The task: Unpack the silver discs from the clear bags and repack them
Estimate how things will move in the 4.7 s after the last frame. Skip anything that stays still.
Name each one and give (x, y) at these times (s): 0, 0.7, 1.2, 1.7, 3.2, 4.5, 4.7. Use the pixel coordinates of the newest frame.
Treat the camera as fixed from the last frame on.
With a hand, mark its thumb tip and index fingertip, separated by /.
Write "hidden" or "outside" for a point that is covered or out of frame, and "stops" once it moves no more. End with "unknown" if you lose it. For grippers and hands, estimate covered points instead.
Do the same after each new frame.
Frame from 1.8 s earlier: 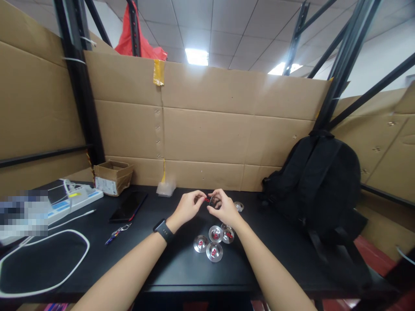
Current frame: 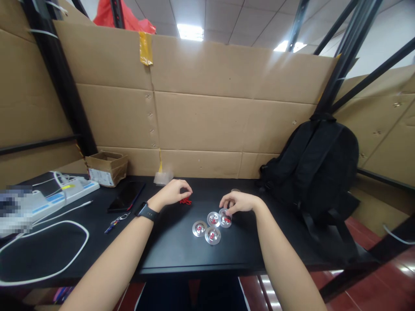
silver disc: (225, 219) (211, 188) (209, 188) (212, 190) (231, 183) hidden hidden
small red pin: (226, 219) (210, 187) (206, 185) (210, 190) (187, 192) hidden hidden
left hand: (191, 194)/(192, 195) (209, 195)/(212, 193) (206, 188)/(203, 186) (207, 191)/(209, 189) (186, 191)/(187, 191) stops
right hand: (228, 216)/(221, 209) (215, 190)/(212, 189) (206, 193)/(206, 187) (206, 197)/(206, 182) (229, 189)/(229, 179) (225, 215)/(213, 202) (220, 212)/(214, 209)

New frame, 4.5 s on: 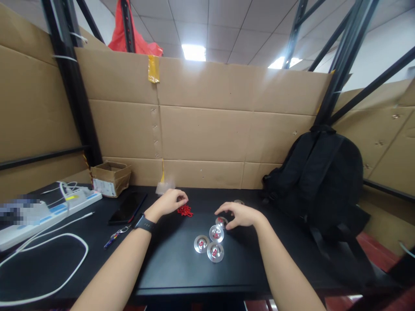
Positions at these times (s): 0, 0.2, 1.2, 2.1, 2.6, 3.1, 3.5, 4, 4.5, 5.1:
silver disc: (221, 222) (221, 220) (208, 201) (211, 202) (213, 198) (237, 199) (237, 203) (237, 203) hidden hidden
silver disc: (217, 233) (217, 233) (217, 233) (217, 233) (217, 233) (217, 233) (217, 233) (216, 232) (216, 228) (210, 206)
small red pin: (221, 223) (221, 218) (210, 201) (209, 200) (202, 196) (188, 204) hidden hidden hidden hidden
small red pin: (217, 235) (217, 235) (217, 235) (217, 235) (217, 235) (217, 235) (217, 235) (216, 234) (213, 221) (210, 206)
left hand: (187, 201)/(188, 203) (189, 201)/(189, 203) (208, 203)/(209, 204) (208, 200)/(210, 199) (199, 197)/(202, 197) (187, 205)/(188, 205) (185, 209)/(187, 207) (213, 227)/(216, 225) (216, 226)/(216, 231) (209, 203)/(208, 203)
right hand: (228, 229)/(216, 214) (223, 225)/(216, 221) (209, 205)/(210, 203) (204, 210)/(205, 192) (211, 204)/(211, 188) (236, 201)/(235, 195) (238, 207)/(236, 199) (238, 209)/(235, 201) (231, 198)/(229, 194) (205, 214)/(205, 199)

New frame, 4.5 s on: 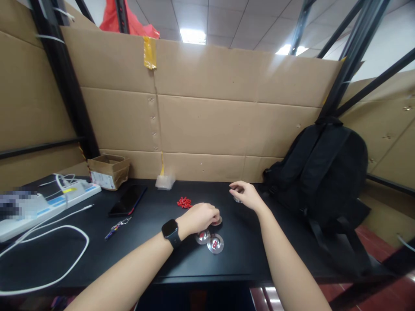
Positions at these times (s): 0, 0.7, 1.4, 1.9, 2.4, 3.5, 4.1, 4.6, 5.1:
silver disc: (217, 220) (210, 199) (212, 194) (237, 192) (237, 195) hidden hidden hidden hidden
silver disc: (202, 236) (202, 236) (202, 236) (202, 236) (202, 236) (203, 226) (209, 203) (209, 194) (212, 195)
small red pin: (214, 213) (210, 199) (207, 194) (188, 197) hidden hidden hidden hidden hidden
small red pin: (202, 237) (202, 237) (202, 237) (202, 237) (202, 237) (203, 224) (209, 201) (207, 194) (206, 195)
left hand: (216, 218)/(217, 223) (210, 196)/(208, 196) (206, 196)/(206, 196) (189, 196)/(188, 198) (187, 198)/(187, 199) (203, 221)/(208, 222) (206, 198)/(209, 197) (208, 196)/(209, 196) (199, 195)/(203, 196)
right hand: (231, 191)/(229, 187) (206, 207)/(205, 192) (210, 202)/(209, 188) (235, 197)/(235, 189) (236, 198)/(235, 192) (231, 196)/(230, 186) (206, 209)/(205, 198) (208, 196)/(205, 188) (212, 194)/(212, 185)

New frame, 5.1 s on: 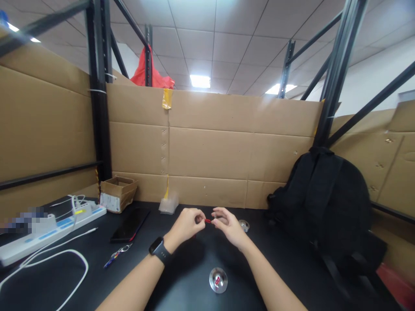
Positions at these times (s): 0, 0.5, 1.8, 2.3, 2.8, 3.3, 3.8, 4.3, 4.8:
silver disc: (215, 221) (244, 214) hidden hidden hidden hidden hidden hidden hidden
silver disc: (218, 280) (218, 280) (213, 239) (213, 225) (215, 225) (218, 218) (240, 223) stops
small red pin: (208, 221) (195, 227) hidden hidden hidden hidden hidden hidden hidden
small red pin: (218, 282) (218, 282) (215, 244) (215, 226) (213, 225) (203, 219) (194, 229) hidden hidden
left hand: (202, 221)/(206, 222) (192, 226)/(194, 228) (216, 247)/(217, 235) (213, 223)/(210, 216) (213, 227)/(208, 226) (198, 221)/(198, 222) (192, 227)/(194, 229) (194, 223)/(194, 225) (195, 221)/(195, 223)
right hand: (215, 220)/(214, 211) (241, 219)/(240, 210) (224, 234)/(219, 221) (209, 237)/(207, 221) (209, 237)/(210, 220) (216, 227)/(216, 211) (238, 225)/(242, 220) (239, 227)/(242, 222) (242, 223)/(240, 219)

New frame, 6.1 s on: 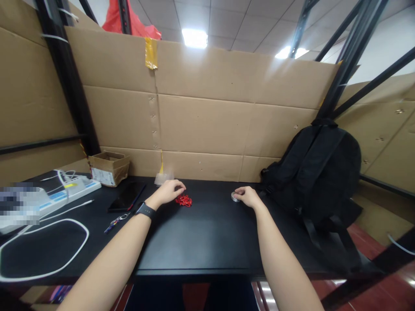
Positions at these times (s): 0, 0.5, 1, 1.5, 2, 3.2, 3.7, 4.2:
silver disc: (235, 196) (236, 196) (236, 196) (236, 196) (236, 196) (235, 196) (235, 195) (218, 188)
left hand: (184, 189)/(185, 190) (178, 197)/(177, 190) (180, 218)/(179, 191) (180, 215)/(179, 194) (179, 216)/(178, 194) (192, 204)/(192, 202) (193, 195)/(196, 196) (197, 194)/(196, 195)
right hand: (235, 196)/(234, 192) (231, 190)/(230, 187) (206, 222)/(207, 197) unknown

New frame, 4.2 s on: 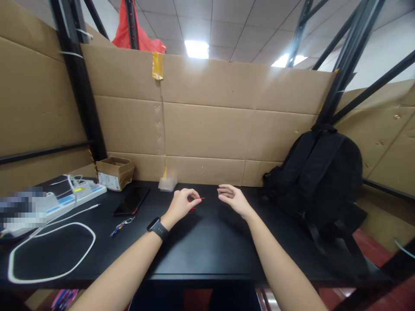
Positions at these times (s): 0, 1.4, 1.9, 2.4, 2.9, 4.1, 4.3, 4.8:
silver disc: (221, 193) (206, 198) (204, 199) (206, 199) (208, 201) (208, 213) (206, 210) (211, 228)
small red pin: (200, 199) (202, 199) (202, 200) (203, 198) (207, 200) (209, 208) (206, 206) (213, 224)
left hand: (201, 199)/(199, 200) (204, 200)/(204, 201) (203, 200)/(204, 202) (205, 201)/(205, 201) (204, 203)/(207, 201) (209, 209)/(209, 210) (208, 207)/(207, 208) (213, 225)/(215, 219)
right hand: (220, 198)/(219, 188) (206, 206)/(209, 192) (207, 202)/(206, 200) (206, 201)/(207, 203) (209, 208)/(208, 208) (211, 207)/(210, 207) (210, 206)/(209, 205) (236, 199)/(233, 196)

